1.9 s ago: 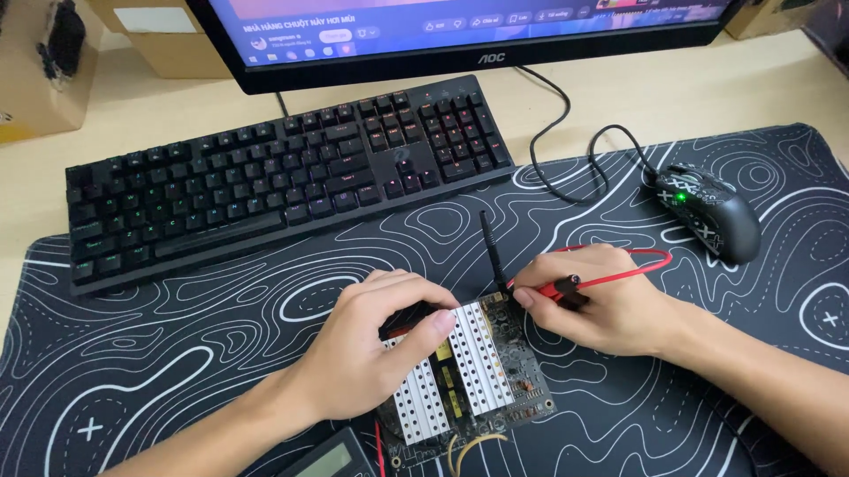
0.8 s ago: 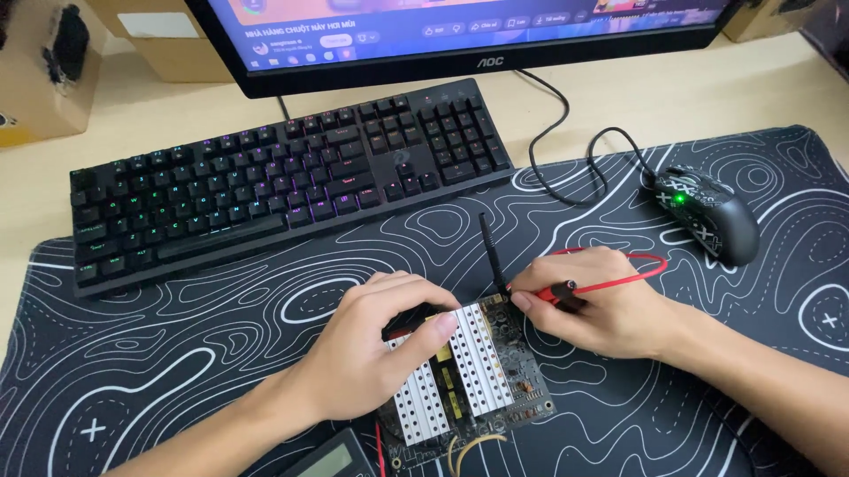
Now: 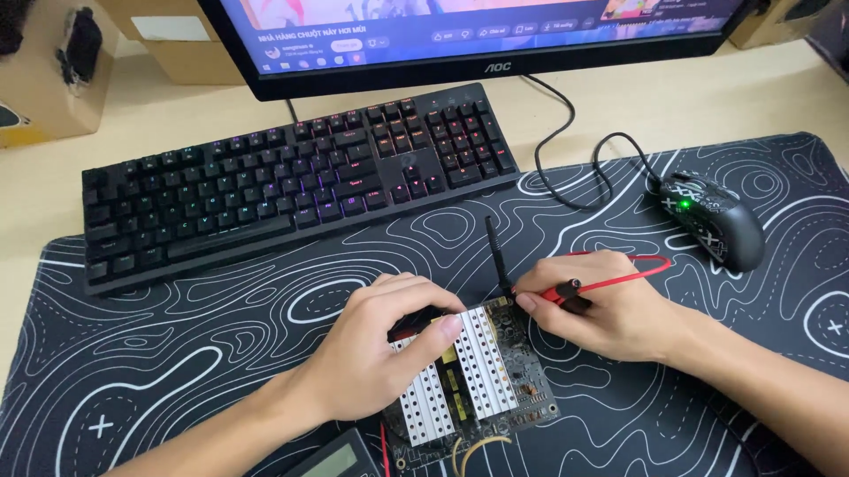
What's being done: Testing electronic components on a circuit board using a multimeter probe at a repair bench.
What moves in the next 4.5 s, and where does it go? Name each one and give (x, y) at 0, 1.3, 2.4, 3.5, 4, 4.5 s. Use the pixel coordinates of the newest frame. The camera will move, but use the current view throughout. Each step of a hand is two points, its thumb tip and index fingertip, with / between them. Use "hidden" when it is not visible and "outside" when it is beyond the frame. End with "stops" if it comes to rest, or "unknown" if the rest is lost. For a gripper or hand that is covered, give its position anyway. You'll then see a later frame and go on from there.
left hand: (457, 320)/(464, 323) (461, 339)/(465, 315) (471, 336)/(474, 308) (460, 315)/(472, 315) stops

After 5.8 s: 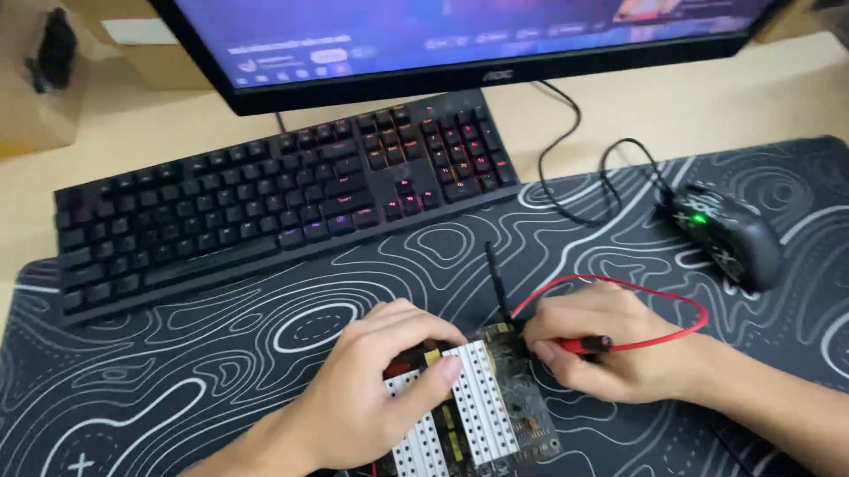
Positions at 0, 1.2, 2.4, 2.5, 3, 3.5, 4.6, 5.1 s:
red multimeter probe: (576, 346) (575, 348) (572, 346) (571, 344) (570, 345) (571, 342) (564, 328) (565, 329)
left hand: (456, 361)/(465, 349) (455, 360)/(464, 351) (455, 360)/(464, 351) (455, 360)/(464, 351) (456, 361)/(464, 350) (457, 359)/(463, 351) (456, 360)/(464, 348) (514, 475)/(473, 336)
right hand: (536, 343)/(538, 355) (539, 343)/(539, 355) (538, 340)/(537, 353) (537, 339)/(536, 352) (537, 341)/(534, 352) (537, 340)/(536, 350) (533, 325)/(530, 338) (531, 325)/(532, 340)

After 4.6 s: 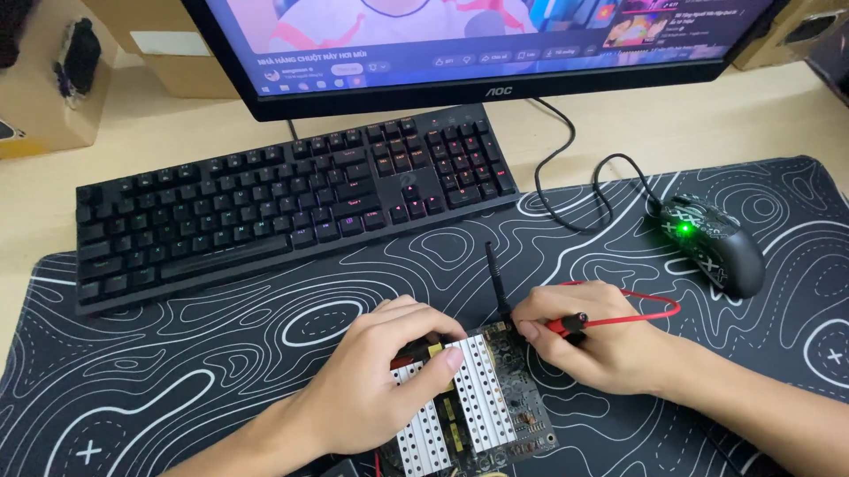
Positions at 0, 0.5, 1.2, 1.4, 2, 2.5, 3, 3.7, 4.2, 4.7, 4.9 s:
left hand: (458, 352)/(465, 344) (512, 461)/(474, 332) (499, 447)/(466, 327) (512, 446)/(467, 334) (512, 450)/(469, 343) (518, 460)/(474, 339) (524, 446)/(476, 345) (514, 344)/(475, 347) (507, 354)/(477, 346) (504, 356)/(479, 351) (512, 348)/(485, 357)

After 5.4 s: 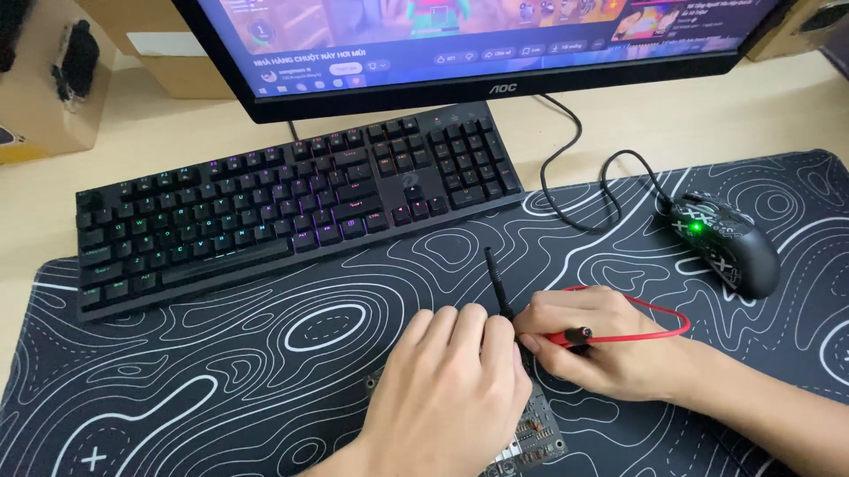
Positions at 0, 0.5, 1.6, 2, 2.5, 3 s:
red multimeter probe: (561, 338) (557, 339) (558, 340) (559, 345) (559, 339) (595, 334)
left hand: (503, 339)/(489, 371) (521, 349)/(491, 370) (540, 374)/(476, 357) (511, 419)/(480, 355) unknown
right hand: (526, 336)/(523, 347) (524, 335)/(515, 348) (522, 336)/(526, 349) (522, 341)/(519, 347) (520, 336)/(519, 345) (556, 349)/(533, 360)

